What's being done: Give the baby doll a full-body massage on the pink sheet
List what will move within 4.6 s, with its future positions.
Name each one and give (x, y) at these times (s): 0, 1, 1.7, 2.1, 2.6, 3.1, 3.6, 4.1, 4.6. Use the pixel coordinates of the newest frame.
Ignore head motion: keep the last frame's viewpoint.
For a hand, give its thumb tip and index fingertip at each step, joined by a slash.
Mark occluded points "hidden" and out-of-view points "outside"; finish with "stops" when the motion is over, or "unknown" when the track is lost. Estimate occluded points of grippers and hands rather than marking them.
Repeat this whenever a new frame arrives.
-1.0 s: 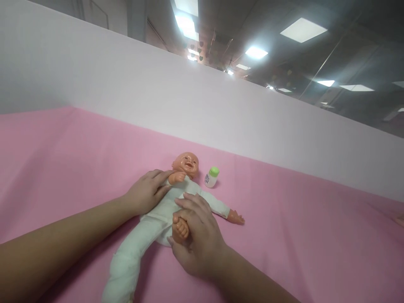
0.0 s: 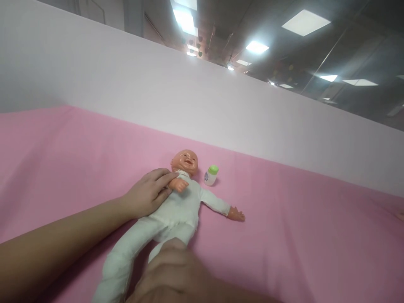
baby doll with white cloth body: (177, 205) (172, 202) (175, 202) (170, 202) (172, 202) (174, 202) (170, 200) (172, 201) (174, 200)
right hand: outside outside (141, 300)/(144, 286) (163, 244)/(163, 222) unknown

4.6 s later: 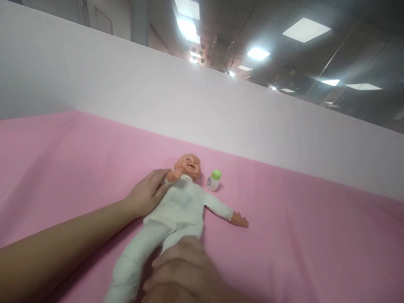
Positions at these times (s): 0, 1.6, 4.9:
baby doll with white cloth body: (177, 207) (178, 208) (187, 215)
left hand: (168, 184)/(171, 173) (141, 168)/(134, 157) (185, 227)/(185, 207)
right hand: outside/(149, 295) outside/(150, 297) (208, 214)/(206, 209)

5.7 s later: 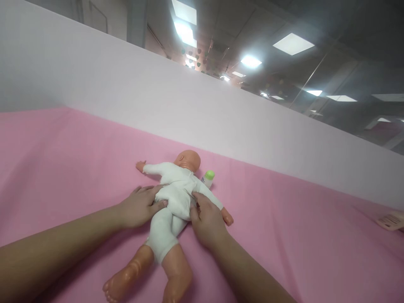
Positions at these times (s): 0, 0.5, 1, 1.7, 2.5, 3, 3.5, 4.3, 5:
baby doll with white cloth body: (175, 199) (176, 199) (177, 197) (176, 197) (167, 204) (167, 204) (169, 206) (175, 205) (175, 207)
right hand: (192, 208)/(191, 194) (171, 231)/(188, 193) (186, 235)/(192, 188) (186, 222)/(198, 186) (183, 223)/(189, 191) (183, 220)/(183, 201) (181, 224)/(177, 215) (183, 221)/(188, 225) (179, 225)/(180, 229)

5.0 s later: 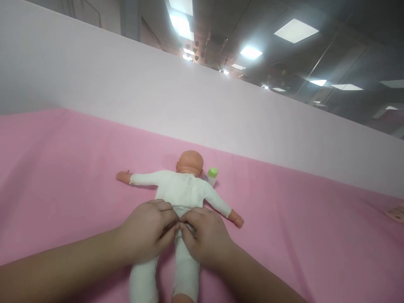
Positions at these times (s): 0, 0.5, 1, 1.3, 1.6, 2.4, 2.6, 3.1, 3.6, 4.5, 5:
baby doll with white cloth body: (177, 209) (176, 213) (176, 217) (176, 219) (175, 219) (176, 218) (176, 219) (178, 218) stops
left hand: (177, 226)/(175, 231) (174, 225)/(172, 234) (172, 223)/(178, 227) (173, 219)/(177, 227) (174, 220)/(184, 219) (172, 218)/(185, 208) (173, 216)/(183, 210) (178, 203)/(181, 208) (181, 203)/(186, 204) (179, 205)/(188, 188) (180, 206)/(187, 187)
right hand: (183, 228)/(183, 231) (183, 231)/(186, 235) (184, 228)/(186, 228) (185, 224)/(188, 230) (185, 223)/(183, 221) (188, 217)/(183, 205) (188, 216)/(182, 211) (190, 208)/(186, 205) (190, 207)/(185, 199) (190, 207)/(190, 189) (189, 208)/(191, 189)

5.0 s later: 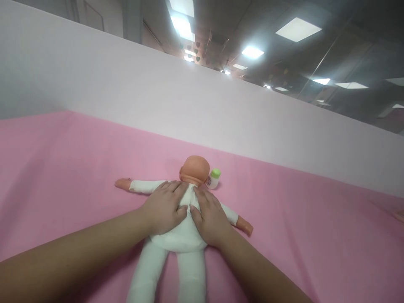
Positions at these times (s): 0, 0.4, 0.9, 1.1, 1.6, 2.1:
left hand: (183, 206)/(189, 188) (183, 205)/(187, 190) (181, 202)/(182, 192) (181, 202)/(183, 194) (181, 204)/(182, 192) (182, 198)/(182, 185)
right hand: (192, 208)/(193, 189) (191, 209)/(192, 191) (195, 207)/(195, 198) (196, 206)/(196, 200) (193, 203)/(188, 196) (196, 201)/(200, 189)

